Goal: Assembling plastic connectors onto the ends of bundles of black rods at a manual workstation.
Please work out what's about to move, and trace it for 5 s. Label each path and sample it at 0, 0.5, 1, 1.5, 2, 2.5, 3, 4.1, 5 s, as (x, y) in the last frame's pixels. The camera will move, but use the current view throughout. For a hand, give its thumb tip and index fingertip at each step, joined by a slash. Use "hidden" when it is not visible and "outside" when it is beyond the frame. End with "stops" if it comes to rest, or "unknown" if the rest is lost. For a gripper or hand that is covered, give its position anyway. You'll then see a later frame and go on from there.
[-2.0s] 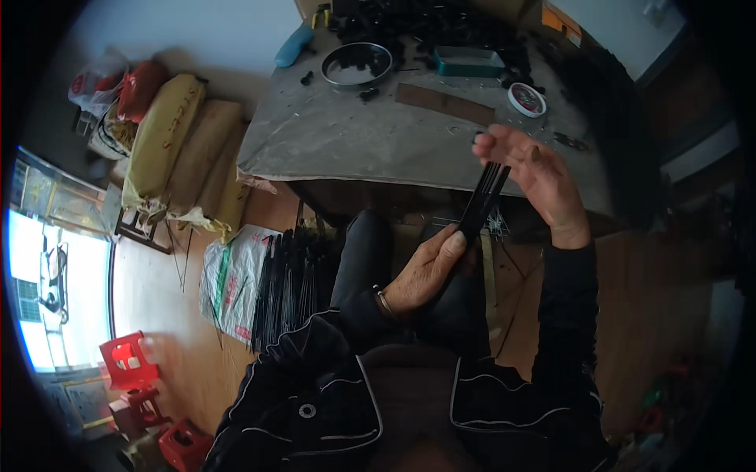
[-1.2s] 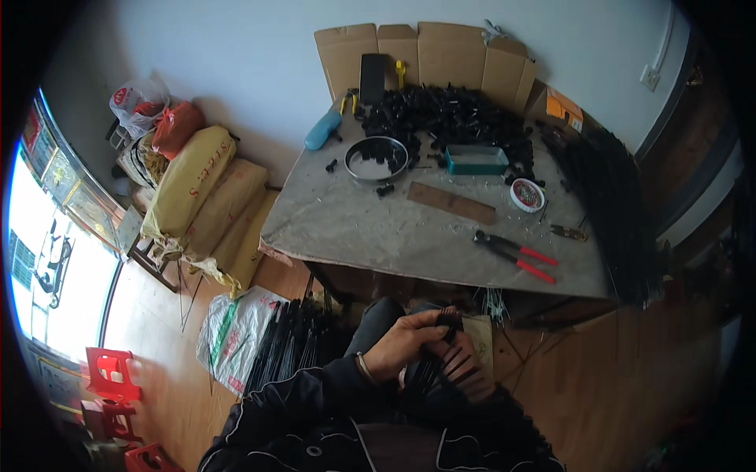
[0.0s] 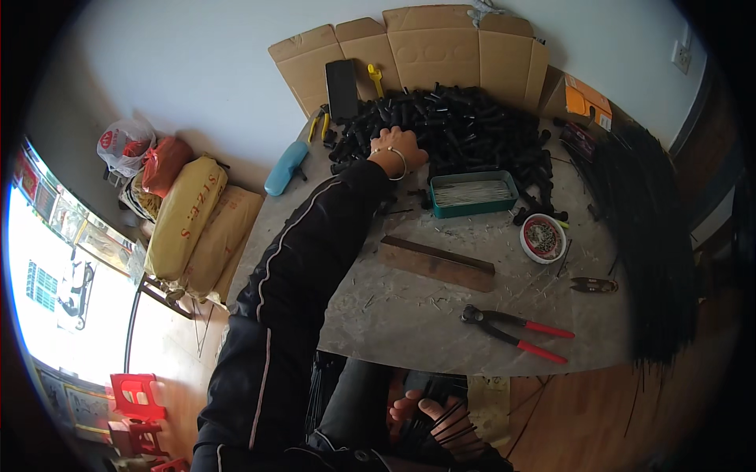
bundle of black rods: (423, 415) (422, 419) (416, 418) (402, 422) (410, 432) (380, 442) (373, 458) (371, 453) (377, 448)
black plastic connector: hidden hidden (425, 168) (414, 172) (411, 177) (341, 374) (336, 377) (345, 375) (354, 392)
left hand: (421, 152)/(408, 145) (428, 173)/(423, 164) (424, 183)/(412, 171) (415, 190)/(421, 172) (408, 194)/(414, 170) (364, 384)/(371, 373) (358, 389)/(363, 378) (369, 389)/(374, 382) (368, 406)/(375, 390)
right hand: (428, 399)/(412, 394) (428, 401)/(415, 396) (405, 408)/(393, 401) (398, 411)/(384, 401) (411, 407)/(405, 399) (383, 416)/(377, 407) (375, 427)/(372, 419) (378, 420)/(373, 422) (373, 421)/(375, 400)

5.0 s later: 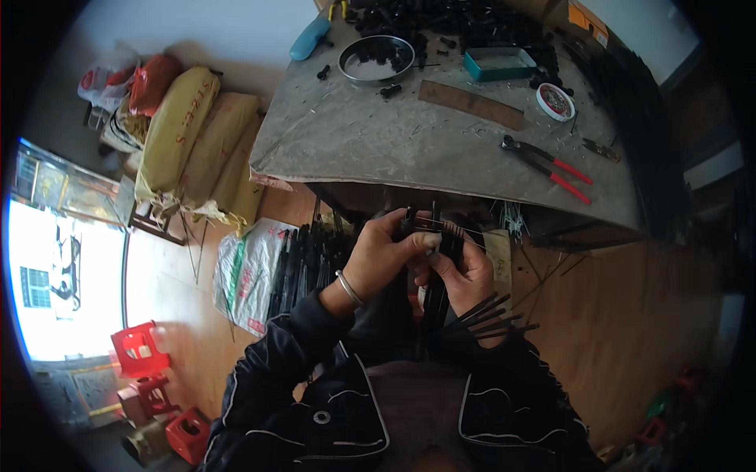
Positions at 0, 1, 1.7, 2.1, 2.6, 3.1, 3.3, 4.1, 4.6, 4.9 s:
black plastic connector: (409, 222) (399, 230) (403, 239) (407, 240) (443, 199) (445, 198) (442, 197) (438, 202) (436, 205) (443, 200)
left hand: (428, 232)/(429, 220) (426, 241)/(429, 223) (430, 252)/(432, 236) (430, 244)/(432, 236) (457, 191)/(464, 204) (456, 202)/(464, 186) (457, 205)/(460, 181) (440, 202)/(458, 189) (434, 205)/(457, 193) (432, 211)/(441, 192)
right hand: (432, 252)/(431, 229) (424, 262)/(422, 265) (428, 269)/(421, 273) (434, 266)/(435, 238) (436, 258)/(434, 247) (435, 254)/(434, 253) (434, 253)/(433, 252) (440, 253)/(437, 250) stops

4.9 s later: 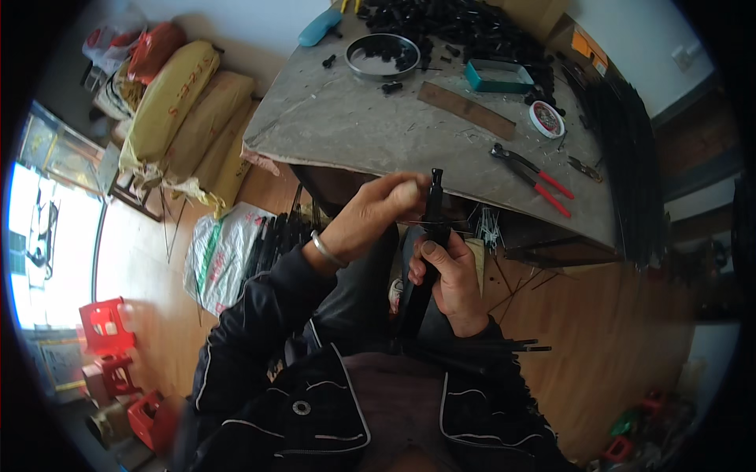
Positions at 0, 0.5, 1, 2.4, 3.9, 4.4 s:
bundle of black rods: (423, 281) (430, 284) (436, 286) (400, 251) stops
black plastic connector: (435, 195) (430, 204) (438, 213) (429, 194) stops
left hand: (425, 203)/(433, 188) (427, 250)/(430, 224) (427, 259)/(441, 235) (421, 234)/(420, 207) (417, 231)/(418, 207) (424, 232)/(423, 208)
right hand: (429, 242)/(422, 239) (420, 263)/(416, 254) (431, 266)/(417, 242) (421, 237)/(418, 242) (422, 244)/(425, 243) (424, 249)/(423, 246)

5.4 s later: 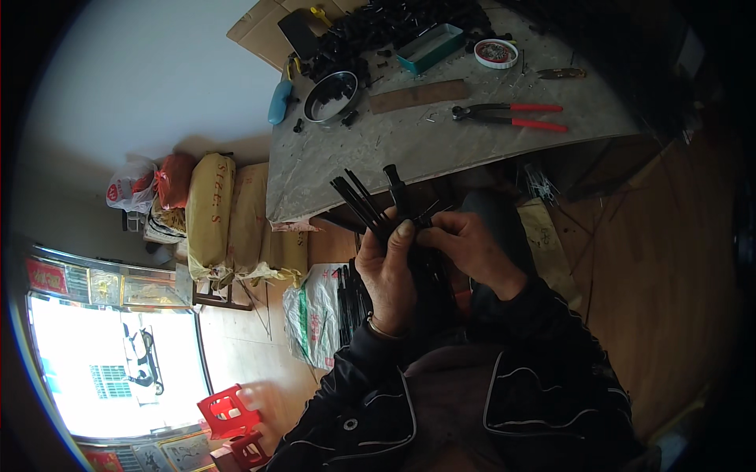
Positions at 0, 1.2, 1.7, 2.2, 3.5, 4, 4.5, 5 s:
bundle of black rods: (402, 248) (411, 253) (413, 252) (412, 247) (406, 232) stops
black plastic connector: (398, 191) (412, 197) (411, 197) (412, 193) (402, 179) stops
left hand: (406, 226)/(397, 209) (419, 232)/(412, 211) (428, 228)/(424, 211) (420, 224)/(421, 207) (401, 201)/(421, 201) (408, 202)/(422, 203) (409, 204)/(423, 202) (411, 208)/(430, 207)
right hand: (420, 237)/(421, 243) (425, 242)/(433, 252) (424, 239)/(434, 247) (425, 242)/(439, 242) (436, 213)/(440, 200) (431, 216)/(441, 206) (437, 201)/(435, 208) (514, 122)/(523, 113)

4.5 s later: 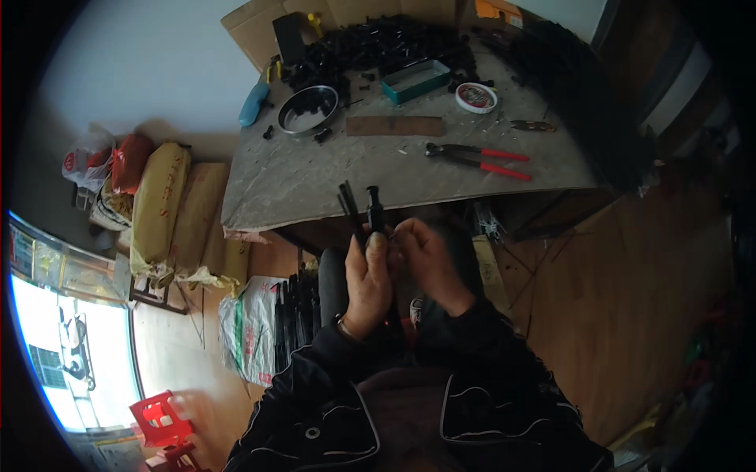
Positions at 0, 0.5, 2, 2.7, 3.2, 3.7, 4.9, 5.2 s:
black plastic connector: (376, 209) (373, 213) (368, 226) (380, 220) (383, 220) (379, 215) (389, 230) (366, 216)
red-handled pincers: (475, 158) (479, 161) (435, 308) (448, 280) (439, 298) (441, 289) (446, 270) (441, 255)
left hand: (375, 233)/(388, 232) (378, 237)/(393, 238) (354, 250)/(387, 256) (368, 244)/(395, 252) (371, 241)/(397, 259) (371, 234)/(397, 249) (375, 240)/(402, 268) (361, 237)/(391, 252)
right hand: (400, 233)/(397, 239) (483, 166)/(492, 159) (447, 323)/(437, 331) (454, 327)/(447, 316) (445, 315)/(435, 332) (442, 310)/(452, 325) (466, 271)/(471, 262) (476, 258)/(468, 244)

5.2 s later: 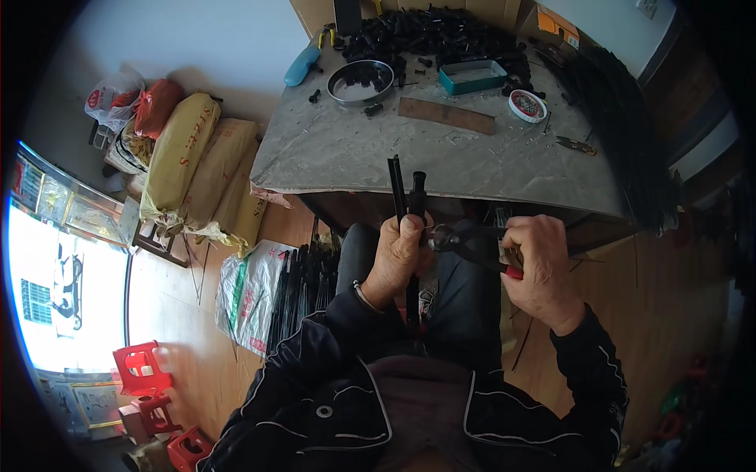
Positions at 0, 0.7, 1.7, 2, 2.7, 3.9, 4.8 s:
bundle of black rods: (408, 238) (408, 239) (414, 244) (414, 242) (420, 246) (411, 238) (409, 209)
black plastic connector: (417, 195) (418, 194) (430, 208) (430, 202) (448, 207) (437, 202) (417, 169)
red-handled pincers: (482, 248) (475, 281) (477, 296) (484, 278) (486, 302) (464, 290) (521, 96)
left hand: (411, 214)/(431, 236) (435, 212)/(434, 229) (422, 222)/(442, 238) (423, 216)/(441, 237) (440, 225)/(449, 240) (424, 211)/(451, 245) (411, 174)/(436, 198)
right hand: (512, 258)/(511, 242) (477, 303)/(480, 284) (495, 333)/(483, 328) (494, 311)/(491, 299) (508, 326)/(501, 338) (467, 303)/(467, 329) (523, 105)/(528, 98)

